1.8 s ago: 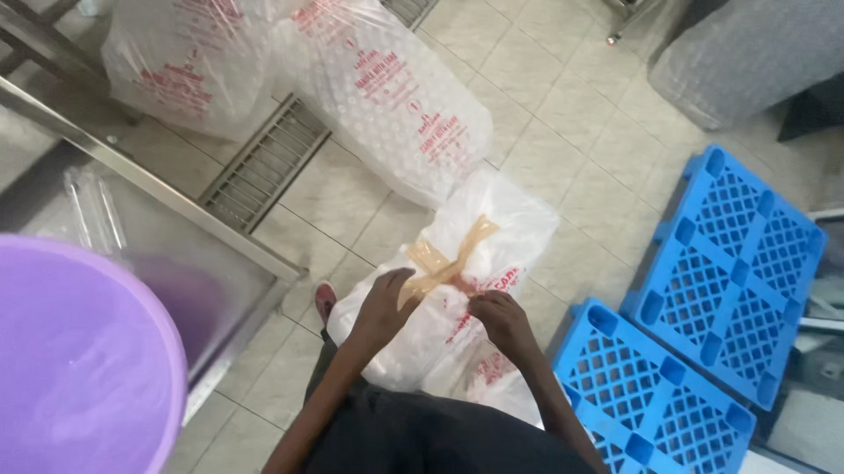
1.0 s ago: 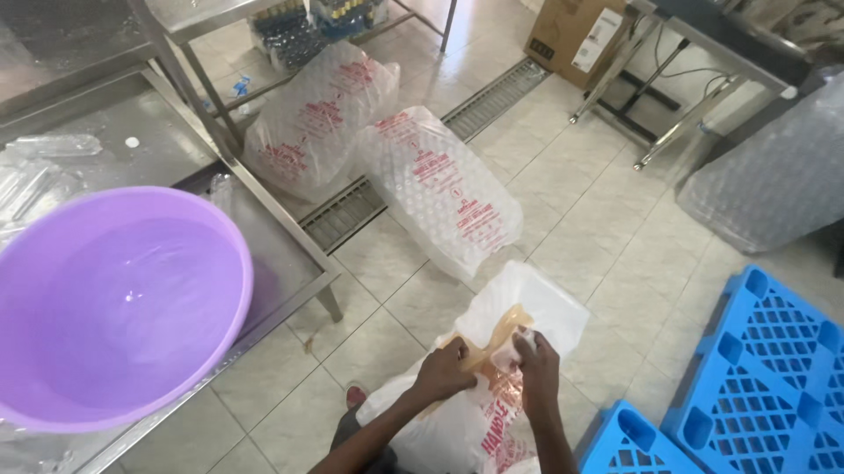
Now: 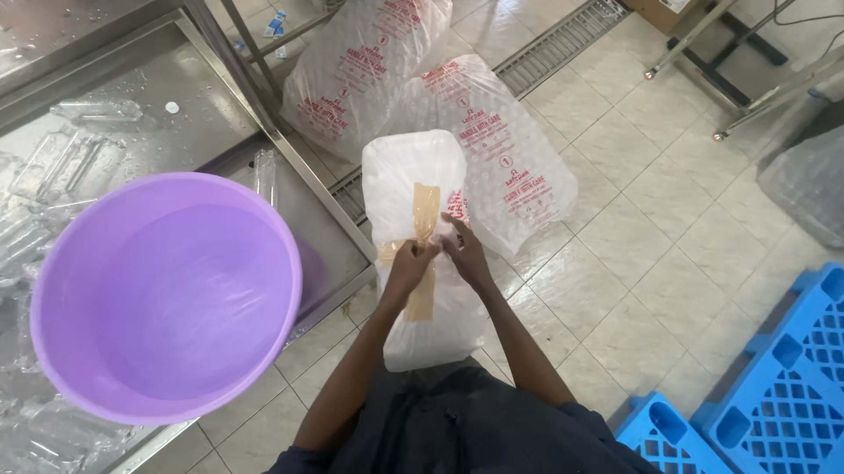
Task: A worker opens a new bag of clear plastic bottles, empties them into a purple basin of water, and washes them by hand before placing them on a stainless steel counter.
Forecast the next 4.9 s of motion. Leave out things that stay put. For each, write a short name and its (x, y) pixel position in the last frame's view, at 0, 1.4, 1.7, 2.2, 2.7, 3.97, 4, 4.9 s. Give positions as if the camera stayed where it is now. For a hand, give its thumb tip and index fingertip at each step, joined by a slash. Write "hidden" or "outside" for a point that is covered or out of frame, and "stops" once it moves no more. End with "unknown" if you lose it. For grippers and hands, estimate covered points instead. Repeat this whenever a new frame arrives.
white plastic bag of bottles with brown tape: (422, 250) (423, 221) (424, 227) (432, 222) (427, 231) (429, 225) (429, 227) (422, 235)
left hand: (442, 255)/(431, 260) (412, 210)/(418, 221) (406, 221)/(419, 230) (407, 256)/(416, 265) (400, 298)/(416, 304) (395, 264)/(382, 258) (393, 258)/(378, 253) (389, 248)/(384, 248)
right hand: (434, 239)/(442, 214) (415, 221)/(409, 208) (412, 222)/(419, 227) (429, 190)/(426, 185) (425, 278)/(439, 278) (393, 246)/(382, 228) (392, 245)/(382, 226) (390, 245)/(391, 242)

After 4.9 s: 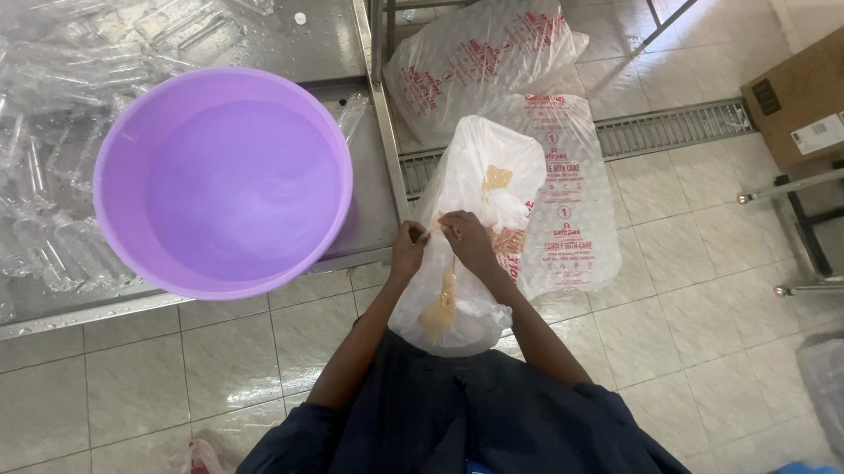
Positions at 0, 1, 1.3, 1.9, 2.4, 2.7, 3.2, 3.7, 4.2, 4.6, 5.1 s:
left hand: (433, 231)/(427, 229) (422, 233)/(423, 231) (412, 231)/(413, 230) (466, 235)/(476, 229) (487, 246)/(486, 229) (483, 253)/(482, 240) (471, 256)/(475, 249) (465, 248)/(468, 237) (459, 249)/(467, 242) (465, 260)/(467, 250) (478, 267)/(473, 263)
right hand: (436, 229)/(437, 226) (427, 230)/(432, 229) (465, 227)/(464, 219) (500, 232)/(504, 223) (490, 215)/(492, 205) (482, 236)/(482, 227) (484, 225)/(477, 205) (508, 217)/(512, 213) (468, 235)/(481, 228) (475, 226)/(472, 207) (476, 223)/(480, 206)

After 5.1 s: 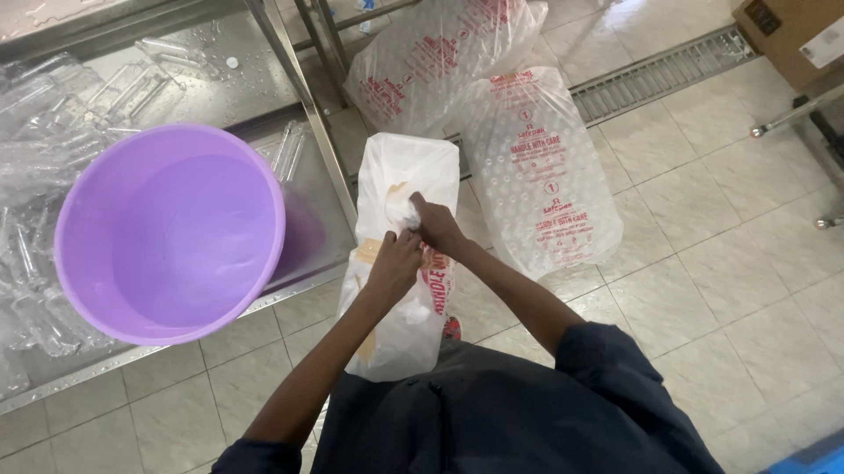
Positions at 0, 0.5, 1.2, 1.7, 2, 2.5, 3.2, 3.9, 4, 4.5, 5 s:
white plastic bag of bottles with brown tape: (400, 253) (410, 252) (412, 258) (406, 242) (402, 234) (405, 237) (423, 226) (355, 228) (349, 229) (383, 240) (401, 247)
left hand: (420, 269)/(416, 266) (425, 267)/(421, 268) (421, 300)/(418, 302) (418, 265)/(410, 261) (451, 249)/(442, 249) (446, 270)/(441, 276) (334, 291)/(339, 302) (303, 309)/(283, 238) (346, 363)/(354, 272) (367, 311)/(373, 286) (325, 329)/(320, 314)
right hand: (406, 226)/(407, 208) (428, 210)/(413, 189) (439, 182)/(444, 157) (450, 213)/(464, 189) (423, 203)/(426, 189) (419, 195)/(434, 203) (485, 168)/(487, 175) (364, 346)/(371, 332) (361, 346)/(370, 334) (421, 313)/(428, 305) (512, 309)/(507, 304)

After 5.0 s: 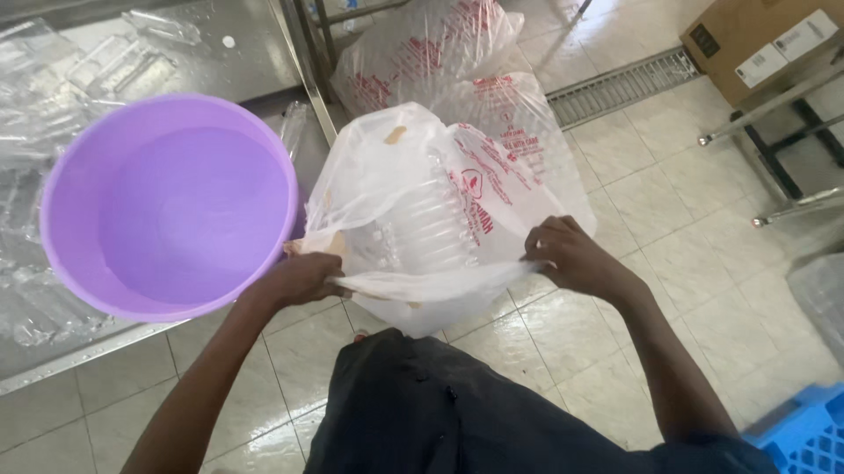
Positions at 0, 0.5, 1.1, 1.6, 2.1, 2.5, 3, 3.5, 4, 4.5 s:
white plastic bag of bottles with brown tape: (425, 221) (446, 222) (450, 209) (458, 201) (434, 204) (448, 180) (427, 155) (355, 199) (367, 209) (379, 217)
left hand: (347, 304)/(339, 290) (337, 245)/(334, 243) (285, 73)/(294, 80) (303, 160)/(326, 163) (325, 169)/(339, 164) (358, 41)/(373, 70) (268, 34)/(284, 46) (231, 123)/(245, 134) (231, 142)/(247, 153) (215, 133)/(233, 151)
right hand: (532, 277)/(526, 273) (557, 293)/(555, 301) (581, 220)/(574, 215) (639, 225)/(638, 216) (535, 195)/(561, 186) (622, 136)/(610, 135) (576, 171)/(567, 179) (450, 217)/(456, 214) (489, 274)/(512, 277) (530, 285)/(535, 268)

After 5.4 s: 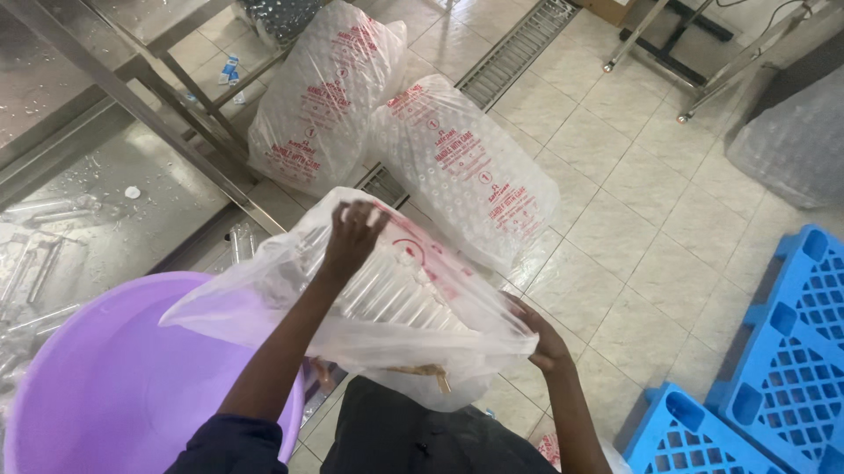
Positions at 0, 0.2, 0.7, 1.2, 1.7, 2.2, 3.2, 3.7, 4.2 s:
white plastic bag of bottles with brown tape: (389, 300) (387, 295) (375, 300) (395, 298) (399, 306) (402, 309) stops
left hand: (384, 221)/(396, 211) (375, 229)/(379, 216) (355, 212)/(351, 191) (300, 209)/(306, 216) (329, 214)/(322, 186) (310, 300)/(311, 275) (390, 356)/(378, 329) (392, 297)/(359, 256) (398, 305)/(356, 258)
right hand: (517, 310)/(496, 293) (517, 328)/(507, 303) (509, 279)/(516, 264) (465, 445)/(451, 429) (347, 266)/(332, 225) (350, 206)/(342, 202) (423, 339)/(429, 326) (419, 370)/(472, 340) (410, 349)/(473, 337)

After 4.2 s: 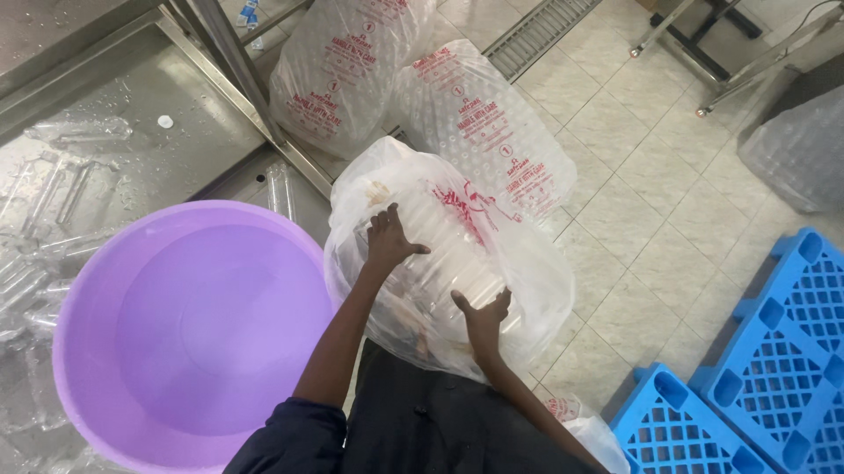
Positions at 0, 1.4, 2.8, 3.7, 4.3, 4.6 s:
bunch of clear plastic bottles: (446, 263) (441, 272) (218, 304) stops
left hand: (437, 257)/(398, 208) (418, 283)/(412, 237) (427, 247)/(413, 225) (458, 265)/(421, 234) (461, 272)/(440, 239) (463, 281)/(449, 244)
right hand: (451, 298)/(508, 293) (495, 287)/(491, 254) (462, 289)/(493, 295) (467, 261)/(483, 285) (493, 264)/(479, 270) (493, 271)/(487, 266)

